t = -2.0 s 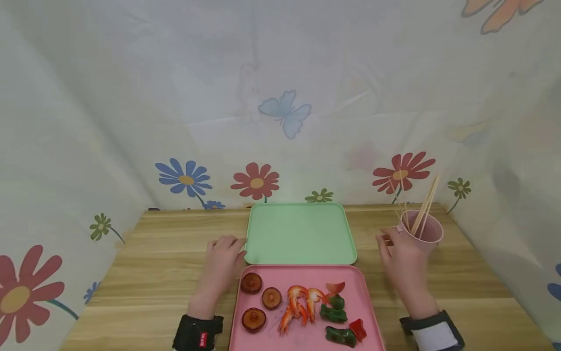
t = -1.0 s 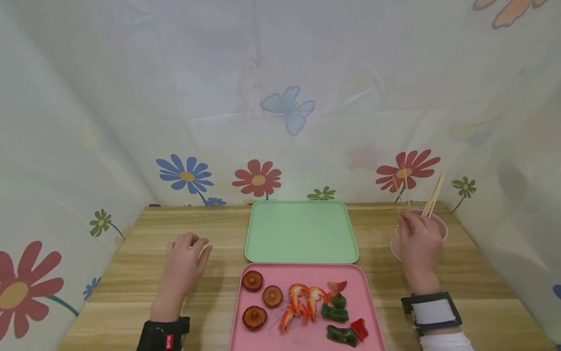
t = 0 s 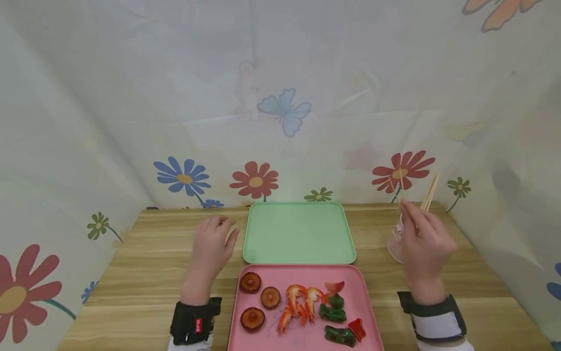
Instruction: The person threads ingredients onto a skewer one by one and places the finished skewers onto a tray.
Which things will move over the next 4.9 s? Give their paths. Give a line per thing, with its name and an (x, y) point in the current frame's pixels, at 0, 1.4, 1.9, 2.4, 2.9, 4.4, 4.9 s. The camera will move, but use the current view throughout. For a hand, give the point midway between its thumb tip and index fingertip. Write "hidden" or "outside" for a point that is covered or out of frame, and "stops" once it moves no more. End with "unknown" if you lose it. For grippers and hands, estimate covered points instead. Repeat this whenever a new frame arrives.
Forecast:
thin bamboo skewer: hidden (323, 243) (324, 245) (313, 238) (303, 232) (312, 225) (338, 230)
left hand: (243, 225) (322, 244) (323, 248) (321, 239) (308, 231) (332, 254) (339, 265)
right hand: (405, 203) (349, 233) (342, 236) (340, 242) (335, 253) (352, 250) (374, 251)

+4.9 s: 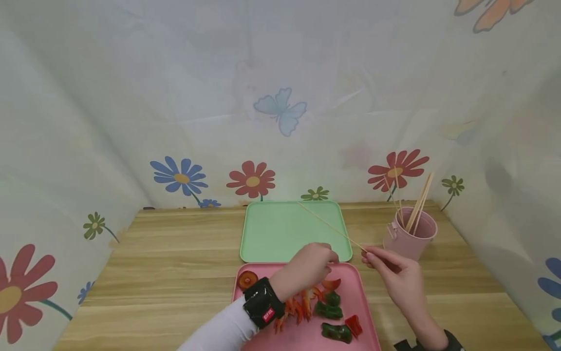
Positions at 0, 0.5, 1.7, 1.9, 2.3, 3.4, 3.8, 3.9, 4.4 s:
thin bamboo skewer: (334, 228) (345, 224) (346, 223) (347, 222) (344, 219) (305, 228) (302, 232) stops
red pepper piece: (331, 284) (331, 284) (340, 268) (338, 266) (325, 248) (248, 206) (251, 208) (252, 209) (259, 211)
left hand: (336, 263) (340, 273) (340, 271) (340, 269) (332, 253) (254, 208) (256, 211) (257, 211) (263, 215)
right hand: (369, 249) (382, 247) (382, 244) (382, 243) (379, 240) (352, 243) (349, 246) stops

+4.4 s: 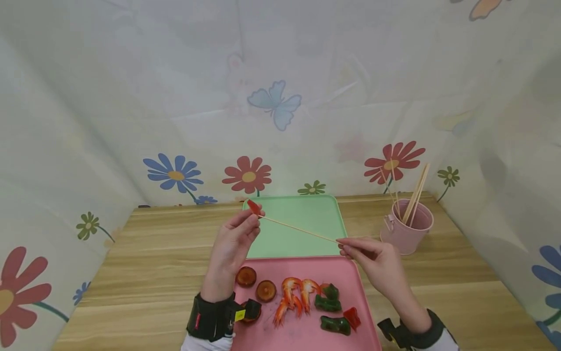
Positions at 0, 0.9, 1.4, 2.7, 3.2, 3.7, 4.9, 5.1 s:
thin bamboo skewer: (299, 229) (297, 232) (293, 231) (287, 233) (288, 232) (316, 218) (347, 219) (347, 219)
red pepper piece: (255, 208) (286, 221) (295, 224) (317, 235) (323, 237) (346, 237) (375, 239) (374, 240)
left hand: (259, 211) (288, 225) (298, 227) (322, 239) (326, 240) (335, 264) (335, 287) (336, 283)
right hand: (345, 242) (342, 244) (338, 243) (332, 245) (334, 244) (361, 235) (388, 239) (387, 240)

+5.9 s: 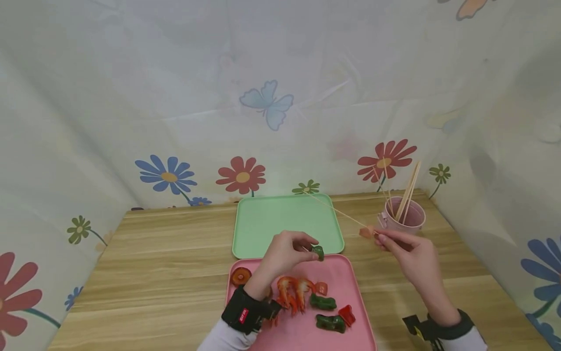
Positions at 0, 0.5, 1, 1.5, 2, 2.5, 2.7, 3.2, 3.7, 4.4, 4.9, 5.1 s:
thin bamboo skewer: (341, 213) (334, 205) (326, 198) (326, 204) (326, 210) (315, 216) (311, 216) (310, 216) stops
red pepper piece: (367, 232) (357, 222) (351, 217) (352, 222) (351, 226) (345, 231) (342, 233) stops
small green pepper piece: (317, 253) (302, 229) (286, 215) (269, 206) (264, 204) (262, 202) (261, 200) (262, 199) (268, 202) stops
left hand: (322, 248) (304, 227) (286, 216) (270, 207) (265, 205) (263, 204) (261, 202) (262, 202) (267, 204) stops
right hand: (379, 232) (370, 222) (366, 217) (366, 221) (365, 223) (360, 228) (357, 230) (357, 232) stops

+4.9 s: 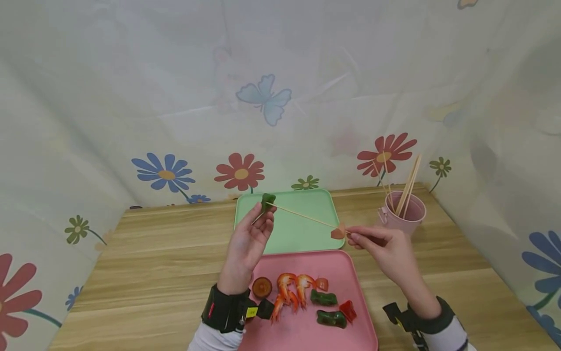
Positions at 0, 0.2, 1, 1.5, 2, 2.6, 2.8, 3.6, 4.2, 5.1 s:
thin bamboo skewer: (307, 216) (307, 217) (307, 217) (304, 218) (300, 218) (300, 219) (301, 219) (334, 205) (356, 200) (358, 200)
red pepper piece: (338, 233) (339, 232) (337, 232) (332, 233) (329, 234) (330, 235) (331, 234) (359, 223) (384, 220) (385, 220)
small green pepper piece: (267, 202) (267, 202) (273, 205) (294, 215) (314, 227) (319, 229) (320, 228) (349, 215) (374, 211) (375, 211)
left hand: (267, 202) (267, 202) (273, 205) (293, 215) (312, 225) (316, 228) (317, 227) (332, 272) (323, 293) (324, 294)
right hand: (353, 231) (354, 231) (352, 232) (346, 234) (344, 236) (344, 235) (346, 234) (372, 224) (397, 220) (399, 220)

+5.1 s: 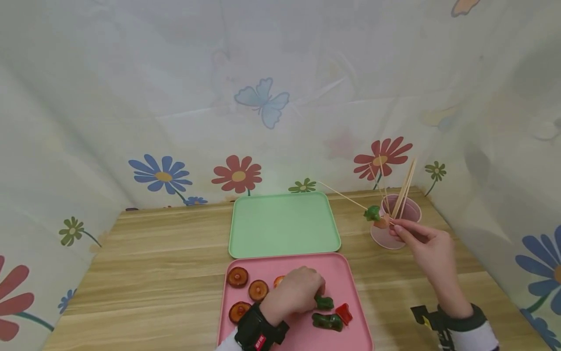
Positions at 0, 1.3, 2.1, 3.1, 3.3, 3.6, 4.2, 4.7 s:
thin bamboo skewer: (354, 203) (321, 200) (298, 215) (297, 216) stops
red pepper piece: (381, 222) (342, 214) (329, 228) (327, 229) (327, 229) (327, 230) (327, 230) (324, 233)
small green pepper piece: (372, 214) (332, 206) (318, 221) (315, 223) stops
long green pepper piece: (323, 303) (277, 207) (250, 195) (256, 198) (259, 199) (258, 199) (255, 199) (251, 199)
left hand: (320, 296) (277, 210) (251, 201) (257, 203) (260, 205) (260, 205) (258, 205) (256, 204)
right hand: (395, 222) (356, 215) (343, 227) (341, 229) (340, 229) stops

